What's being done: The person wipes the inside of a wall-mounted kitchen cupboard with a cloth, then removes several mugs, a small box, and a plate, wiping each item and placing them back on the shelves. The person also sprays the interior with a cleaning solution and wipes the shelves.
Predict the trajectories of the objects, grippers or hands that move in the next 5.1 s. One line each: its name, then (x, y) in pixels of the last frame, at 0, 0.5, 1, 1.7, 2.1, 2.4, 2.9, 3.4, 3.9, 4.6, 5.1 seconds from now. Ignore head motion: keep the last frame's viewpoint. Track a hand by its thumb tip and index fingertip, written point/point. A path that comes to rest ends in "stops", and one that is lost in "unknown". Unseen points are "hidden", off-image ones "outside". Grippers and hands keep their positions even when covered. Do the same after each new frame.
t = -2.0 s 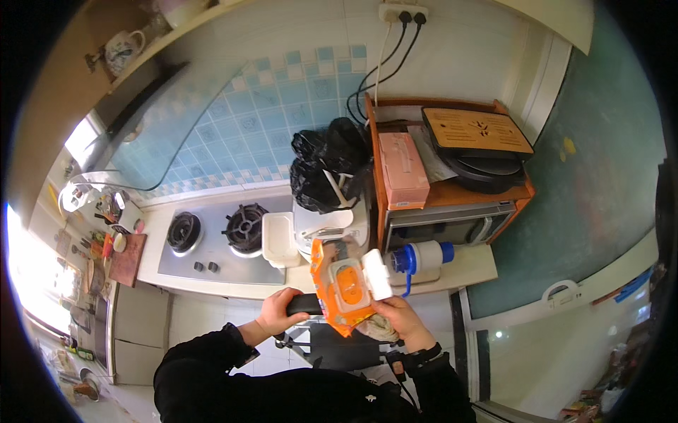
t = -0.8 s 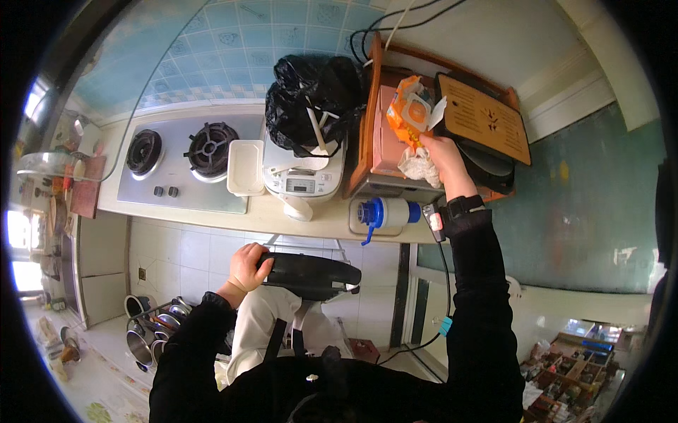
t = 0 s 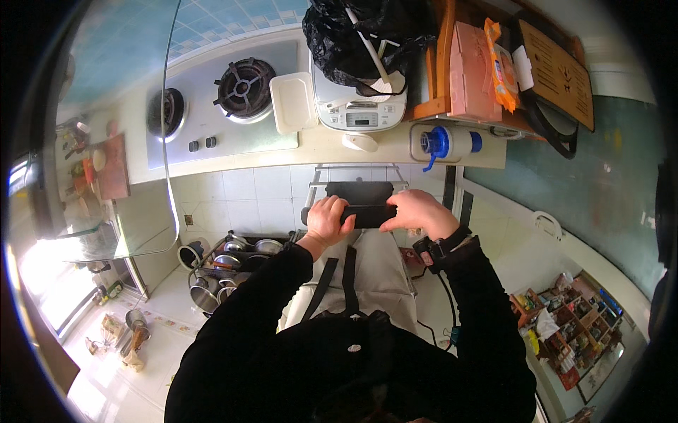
beige cleaning cloth: (443, 161) (394, 187) hidden hidden hidden hidden hidden hidden outside outside outside
white spray bottle: (360, 142) (360, 142) (351, 142) (349, 147) (333, 154) (312, 161) (329, 167) (315, 195) (245, 316) (115, 357) (69, 273)
left hand: (350, 216)/(345, 205) (351, 214)/(345, 207) (350, 208)/(348, 206) (369, 218)/(352, 204) (377, 220)/(355, 205) (378, 225)/(353, 209) (380, 224)/(352, 212) (378, 240)/(354, 220) (405, 330)/(208, 212) (110, 353)/(80, 301) (51, 254)/(45, 193)
right hand: (382, 229)/(392, 206) (372, 176)/(381, 156) (360, 147)/(366, 136) (377, 150)/(381, 139) (379, 168)/(379, 143) (378, 192)/(375, 152) (414, 204)/(409, 156) (402, 227)/(401, 160) (258, 395)/(378, 301) outside/(277, 369) outside/(377, 383)

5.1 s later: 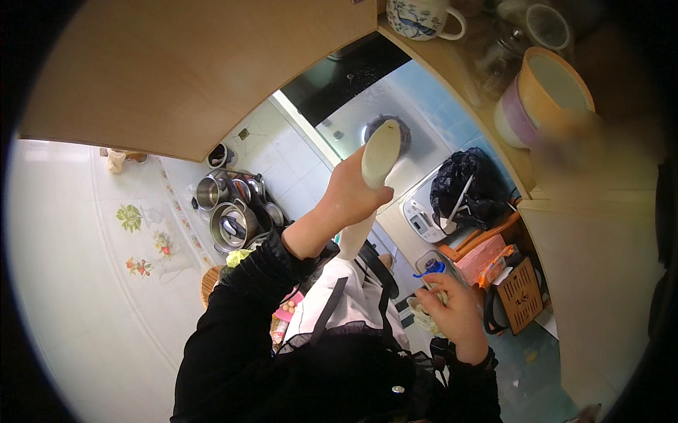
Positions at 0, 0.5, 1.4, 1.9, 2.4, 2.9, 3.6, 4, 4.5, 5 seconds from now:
beige cleaning cloth: (428, 312) (427, 314) (460, 306) (499, 259) (466, 267) (456, 268) (405, 278) (403, 276) (460, 314) (519, 318)
white spray bottle: (368, 190) (317, 235) (351, 232) (445, 312) (465, 300) (460, 326) (531, 318) (532, 308) (537, 318) (537, 318)
left hand: (388, 193)/(386, 159) (336, 232)/(335, 202) (391, 248)/(404, 179) (449, 309)/(496, 230) (425, 288)/(464, 257) (423, 295)/(459, 267) (390, 276)/(399, 271) (389, 271)/(400, 266) (455, 291)/(467, 283) (470, 341)/(536, 196)
right hand: (420, 294)/(427, 281) (418, 296)/(427, 282) (494, 274)/(479, 263) (520, 242)/(530, 204) (444, 318)/(508, 296) (454, 326)/(486, 310) (536, 322)/(552, 319) (546, 304)/(557, 304) (456, 338)/(487, 299) (532, 333)/(578, 269)

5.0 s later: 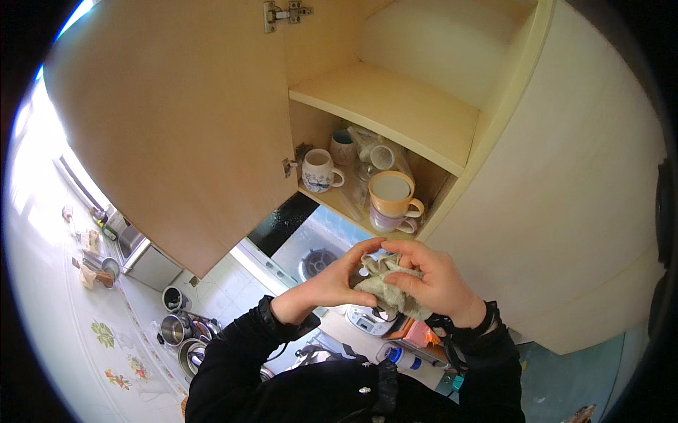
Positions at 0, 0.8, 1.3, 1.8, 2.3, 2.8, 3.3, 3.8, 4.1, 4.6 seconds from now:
beige cleaning cloth: (390, 286) (340, 61) (397, 4) (479, 32) (364, 32) (364, 40) (361, 40) (347, 62) (321, 83) (379, 115)
left hand: (375, 308)/(380, 242) (337, 29)/(333, 29) (415, 2)/outside (499, 55)/(501, 34) (386, 53)/(374, 45) (383, 73)/(369, 68) (381, 70)/(365, 63) (358, 63)/(349, 62) (351, 85)/(343, 76) (399, 117)/(405, 107)
right hand: (392, 283)/(389, 248) (484, 201)/(487, 150) (481, 211)/(474, 160) (483, 207)/(475, 160) (488, 205)/(476, 162) (488, 197)/(477, 164) (485, 182)/(479, 158) (491, 179)/(480, 151) (490, 188)/(479, 153) (493, 185)/(482, 154)

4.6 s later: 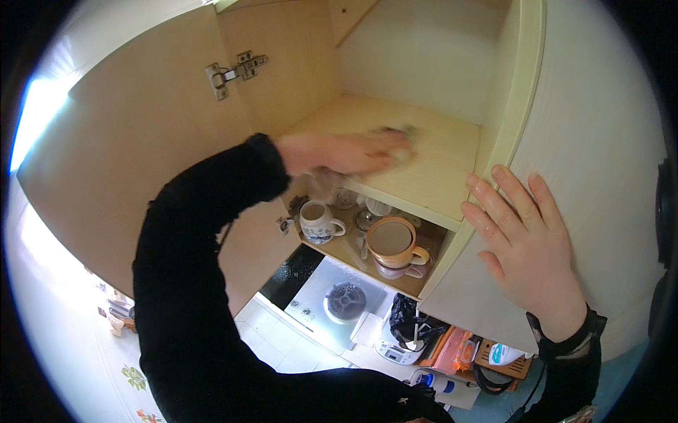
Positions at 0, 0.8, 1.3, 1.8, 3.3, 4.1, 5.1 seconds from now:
beige cleaning cloth: (366, 159) (367, 96) (459, 120) (468, 113) (454, 216) (312, 160) (400, 374)
left hand: (387, 159)/(394, 143) (374, 76)/(366, 63) (474, 96)/(465, 96) (459, 113)/(458, 110) (462, 235)/(472, 205) (297, 151)/(297, 145) (378, 327)/(383, 309)
right hand: (493, 241)/(476, 206) (490, 243)/(471, 212) (493, 253)/(469, 214) (495, 253)/(470, 214) (491, 264)/(484, 233) (458, 375)/(456, 361) (394, 367)/(396, 366)

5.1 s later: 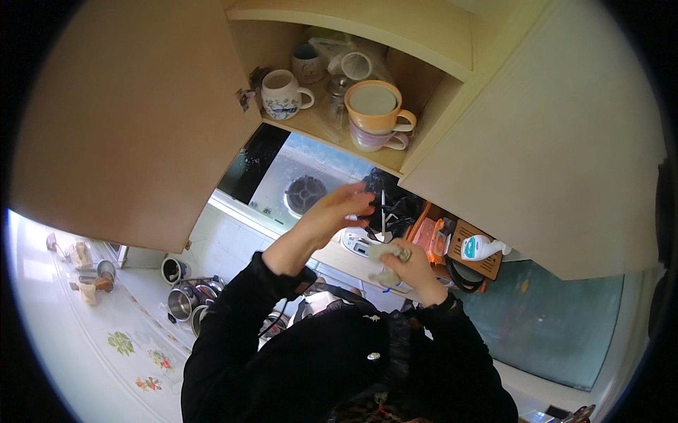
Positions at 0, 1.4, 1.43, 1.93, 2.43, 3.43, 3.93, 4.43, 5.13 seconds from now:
beige cleaning cloth: (389, 263) (390, 301) (390, 301) (382, 298) (386, 302) (385, 277) hidden hidden (370, 319)
white mug with blue bird pattern: (281, 95) (283, 97) (283, 97) (291, 103) (294, 86) (286, 86) stops
clear plastic bag with white plastic parts: (350, 61) (350, 61) (350, 61) (350, 61) (350, 61) (363, 66) (360, 57) (329, 74) (327, 268)
left hand: (365, 205)/(364, 187) (301, 95)/(312, 97) (299, 97)/(311, 100) (293, 124)/(303, 135) (275, 86)/(285, 97) (376, 37)/(358, 18) (354, 20)/(338, 1) (290, 59)/(288, 62) (306, 253)/(302, 249)
right hand: (382, 255)/(382, 254) (386, 286)/(383, 270) (386, 287)/(382, 271) (371, 284)/(365, 268) (379, 287)/(374, 273) (389, 259)/(392, 233) (374, 146)/(372, 104) (376, 146)/(385, 106) (350, 304)/(354, 305)

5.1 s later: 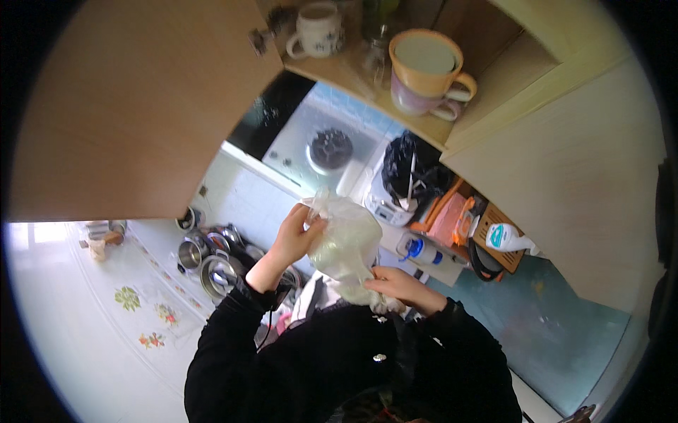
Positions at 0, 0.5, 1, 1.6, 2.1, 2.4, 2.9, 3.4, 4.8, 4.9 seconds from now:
beige cleaning cloth: (383, 304) (387, 313) (407, 228) (411, 203) (414, 226) (412, 237) (400, 254) (397, 298) (430, 138) (430, 138)
clear plastic bag with white plastic parts: (344, 241) (375, 264) (404, 187) (419, 170) (410, 170) stops
slim clear plastic tube: hidden hidden hidden hidden (360, 76) (359, 92) (347, 159) hidden hidden hidden
left hand: (322, 223)/(318, 217) (363, 262)/(357, 248) (340, 290)/(334, 278) (338, 295)/(332, 286) (372, 221)/(354, 181) (368, 93)/(340, 77) (341, 165)/(338, 141) (339, 228)/(338, 223) (387, 64)/(388, 74) (381, 59)/(386, 71)
right hand: (364, 285)/(368, 284) (382, 300)/(386, 303) (404, 214)/(405, 216) (412, 192)/(413, 196) (408, 209)/(402, 198) (415, 216)/(411, 199) (398, 236)/(395, 224) (396, 281)/(393, 275) (433, 107)/(474, 87) (434, 104)/(476, 83)

